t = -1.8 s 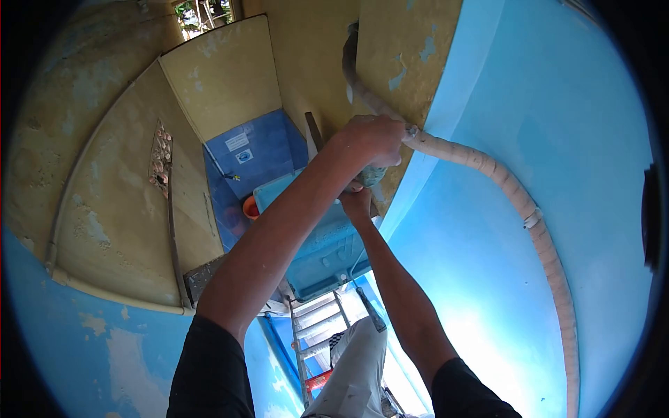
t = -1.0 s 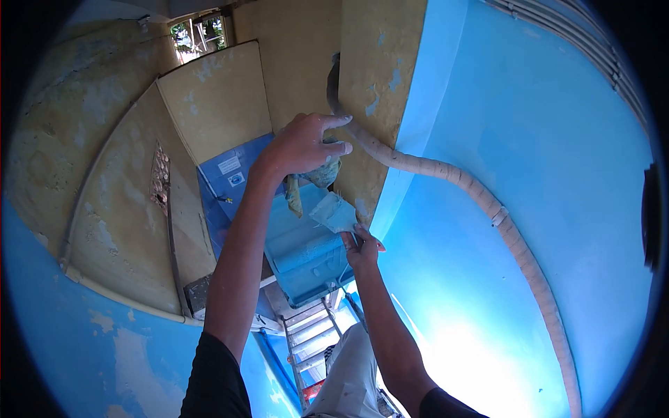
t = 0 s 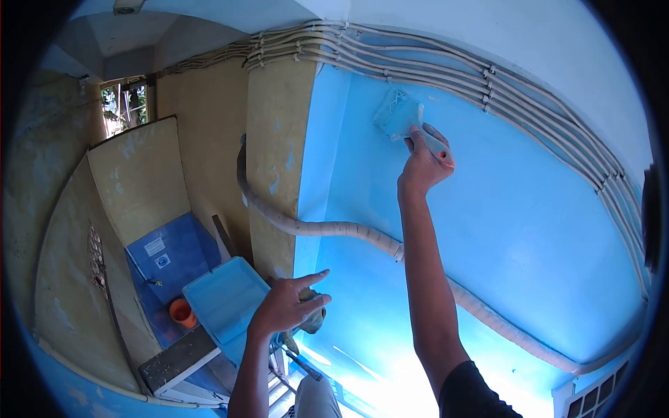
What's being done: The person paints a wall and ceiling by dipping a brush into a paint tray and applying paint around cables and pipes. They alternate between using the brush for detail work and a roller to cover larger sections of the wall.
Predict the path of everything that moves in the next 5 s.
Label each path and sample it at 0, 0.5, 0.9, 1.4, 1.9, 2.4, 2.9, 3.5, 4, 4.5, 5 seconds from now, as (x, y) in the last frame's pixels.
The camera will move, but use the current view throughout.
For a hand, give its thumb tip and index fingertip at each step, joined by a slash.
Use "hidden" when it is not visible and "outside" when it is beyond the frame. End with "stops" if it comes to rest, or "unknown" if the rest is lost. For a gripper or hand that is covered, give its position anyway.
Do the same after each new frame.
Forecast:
wide paintbrush with orange handle tip: (412, 125) (397, 123) (405, 128) (408, 121) (404, 116) (421, 123) (431, 124) (444, 129) (361, 95) (568, 214) (399, 134)
crumpled greenish rag: (306, 316) (307, 334) (333, 336) (357, 336) (368, 338) (367, 341) (372, 343) (366, 350) (352, 357) (349, 359) (377, 368)
left hand: (328, 299)/(323, 272) (327, 322)/(322, 296) (356, 326)/(351, 299) (382, 328)/(379, 299) (393, 328)/(389, 299) (394, 331)/(391, 301) (398, 335)/(393, 307) (390, 341)/(386, 315) (376, 347)/(370, 321) (372, 349)/(368, 322) (400, 359)/(395, 333)
right hand: (418, 129)/(425, 128) (394, 141)/(394, 131) (383, 161)/(393, 145) (374, 163)/(394, 143) (368, 167)/(387, 143) (387, 173)/(403, 150) (392, 170)/(411, 151) (415, 136)/(419, 127) (359, 104)/(362, 95) (562, 213)/(566, 211) (400, 147)/(403, 139)

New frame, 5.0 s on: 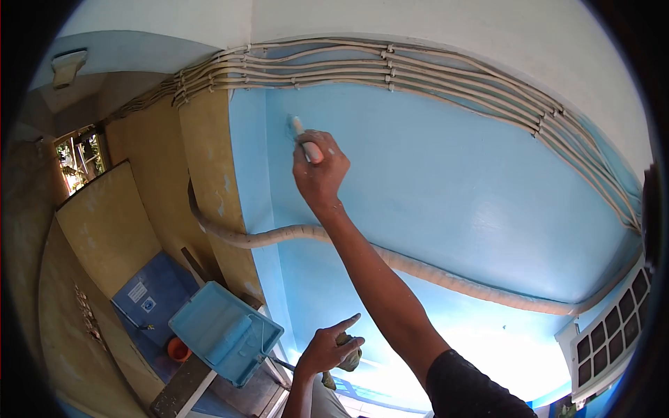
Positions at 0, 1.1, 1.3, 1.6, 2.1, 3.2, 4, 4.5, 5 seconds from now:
wide paintbrush with orange handle tip: (302, 137) (309, 200) (368, 228) (339, 239) (334, 224) (411, 253) (394, 245) (370, 237) (500, 285)
crumpled greenish rag: (346, 353) (341, 366) (346, 362) (357, 357) (361, 362) (373, 366) (370, 368) (387, 370) (385, 373)
left hand: (364, 341)/(356, 317) (354, 355)/(349, 335) (360, 349)/(356, 328) (371, 345)/(365, 323) (374, 349)/(369, 327) (389, 354)/(385, 333) (385, 358)/(381, 335) (404, 362)/(401, 337) (402, 364)/(399, 340)
right hand: (307, 148)/(306, 140) (331, 223)/(323, 219) (391, 259)/(381, 246) (351, 237)/(343, 234) (352, 246)/(342, 240) (417, 252)/(413, 254) (405, 243)/(401, 248) (393, 271)/(395, 263) (498, 312)/(499, 308)

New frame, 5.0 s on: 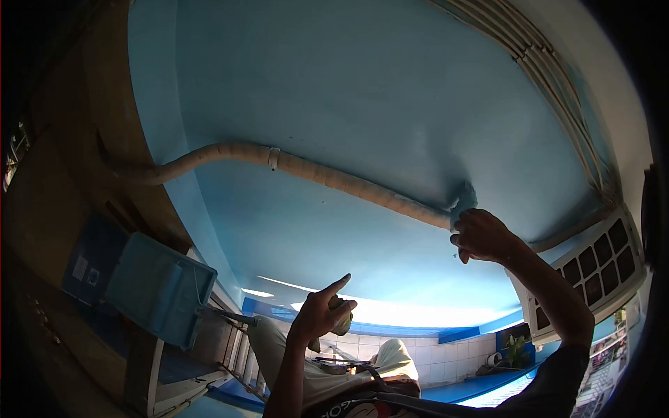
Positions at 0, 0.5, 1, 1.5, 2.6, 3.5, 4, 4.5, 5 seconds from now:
wide paintbrush with orange handle tip: (462, 214) (356, 138) (501, 214) (281, 102) (255, 74) (210, 90) (227, 21) (266, 41) (301, 183)
crumpled greenish rag: (338, 317) (348, 325) (341, 322) (327, 339) (292, 333) (299, 325) (298, 332) (306, 333) (277, 369)
left hand: (356, 306)/(347, 276) (368, 313)/(358, 285) (360, 311)/(352, 283) (342, 321)/(332, 295) (304, 316)/(291, 290) (311, 310)/(299, 286) (313, 316)/(301, 290) (321, 318)/(310, 290) (293, 357)/(282, 323)
right hand: (461, 244)/(463, 240) (354, 177)/(360, 172) (495, 225)/(497, 224) (265, 121)/(263, 113) (256, 87)/(255, 84) (198, 130)/(199, 118) (209, 53)/(211, 48) (268, 62)/(263, 54) (308, 202)/(308, 199)

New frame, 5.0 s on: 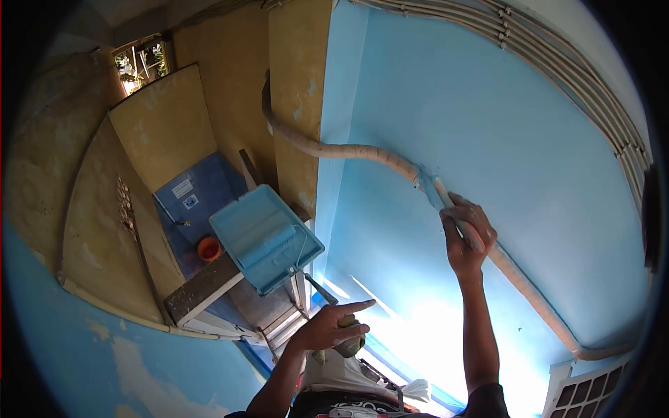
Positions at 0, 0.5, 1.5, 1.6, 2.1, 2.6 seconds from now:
wide paintbrush with orange handle tip: (442, 202) (420, 325) (422, 342) (423, 343) (411, 332) (409, 342)
crumpled greenish rag: (346, 335) (303, 325) (354, 343) (354, 344) (350, 357) (307, 344)
left hand: (367, 330)/(371, 303) (311, 308)/(315, 290) (359, 335)/(364, 325) (360, 335)/(363, 327) (350, 344)/(351, 339) (298, 325)/(304, 316)
right hand: (441, 218)/(443, 215) (437, 331)/(436, 328) (433, 349)/(432, 347) (434, 350)/(432, 348) (424, 340)/(421, 337) (423, 347)/(419, 345)

